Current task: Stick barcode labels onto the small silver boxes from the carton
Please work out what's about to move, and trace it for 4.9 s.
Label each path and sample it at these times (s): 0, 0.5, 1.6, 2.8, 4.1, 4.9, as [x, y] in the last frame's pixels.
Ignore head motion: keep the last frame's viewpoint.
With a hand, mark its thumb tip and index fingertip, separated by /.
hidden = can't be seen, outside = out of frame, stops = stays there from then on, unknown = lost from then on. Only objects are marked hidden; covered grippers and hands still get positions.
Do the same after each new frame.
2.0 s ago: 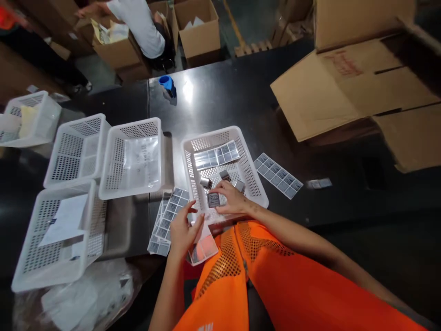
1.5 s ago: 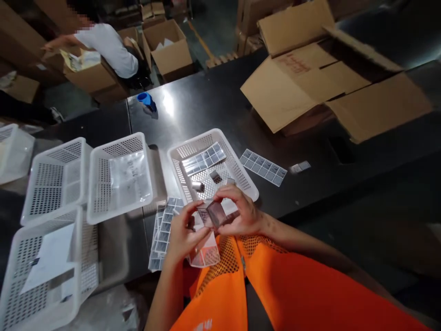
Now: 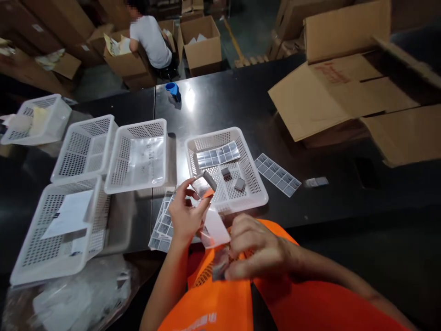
small silver box: [204, 186] [208, 202] [227, 202] [226, 198] [329, 195] [328, 182]
partly used label sheet: [214, 230] [206, 247] [226, 241] [225, 239] [231, 234] [236, 208]
single barcode label: [220, 267] [216, 201] [226, 203] [224, 201] hidden hidden
left hand: [208, 194]/[194, 180] [221, 213]/[207, 186] [219, 208]/[217, 188] [223, 206]/[217, 187] [235, 200]/[222, 191] [223, 176]/[222, 177]
right hand: [234, 268]/[232, 275] [219, 213]/[245, 159] [230, 195]/[240, 171] [228, 192]/[246, 177] [322, 196]/[333, 193] [259, 185]/[258, 168]

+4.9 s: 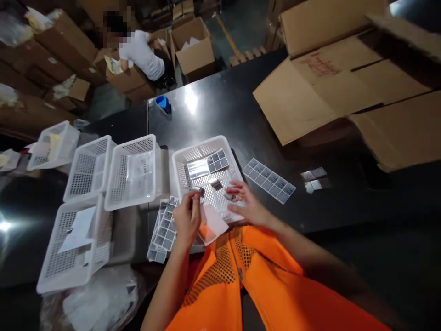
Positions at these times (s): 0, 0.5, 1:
partly used label sheet: [209, 226] [204, 237] [194, 227]
left hand: [195, 195]/[198, 194] [199, 217]/[197, 224] [177, 216]/[184, 219]
right hand: [233, 200]/[236, 181] [218, 221]/[214, 208] [262, 183]/[265, 174]

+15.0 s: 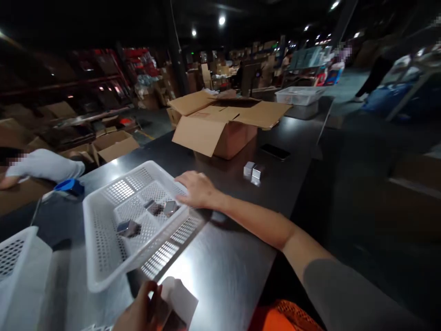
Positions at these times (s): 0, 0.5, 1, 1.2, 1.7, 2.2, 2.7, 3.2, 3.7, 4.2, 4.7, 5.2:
small silver box: [257, 174] [230, 182] [180, 267] [182, 269] [208, 207] [199, 252] [186, 263] [191, 264] [192, 253] [192, 249] stops
small silver box: [249, 169] [224, 178] [192, 252] [193, 252] [213, 204] [214, 196] stops
partly used label sheet: [174, 305] [187, 311] [170, 326] outside [173, 321] [173, 321] [173, 321] [170, 321] [171, 318] [174, 318] stops
left hand: [154, 292]/[155, 297] [169, 281]/[171, 288] unknown
right hand: [179, 197]/[176, 182] [225, 186]/[221, 173] [182, 281]/[167, 253] [184, 284]/[169, 251] [211, 213]/[202, 203] [199, 303]/[203, 232] [191, 272]/[174, 247] [198, 266]/[182, 252] [197, 259]/[179, 244] [196, 259]/[184, 238] [202, 265]/[191, 235] [200, 271]/[194, 236]

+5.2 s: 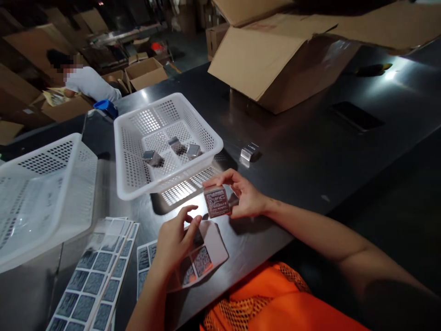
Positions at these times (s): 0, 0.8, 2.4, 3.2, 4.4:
small silver box: [217, 201] [217, 201] [272, 143] stops
small silver box: [193, 150] [193, 150] hidden [202, 186] [212, 192]
partly used label sheet: [192, 257] [190, 257] [165, 270] hidden [180, 259]
left hand: [199, 215]/[197, 210] [200, 215]/[198, 210] [181, 217]/[184, 217] unknown

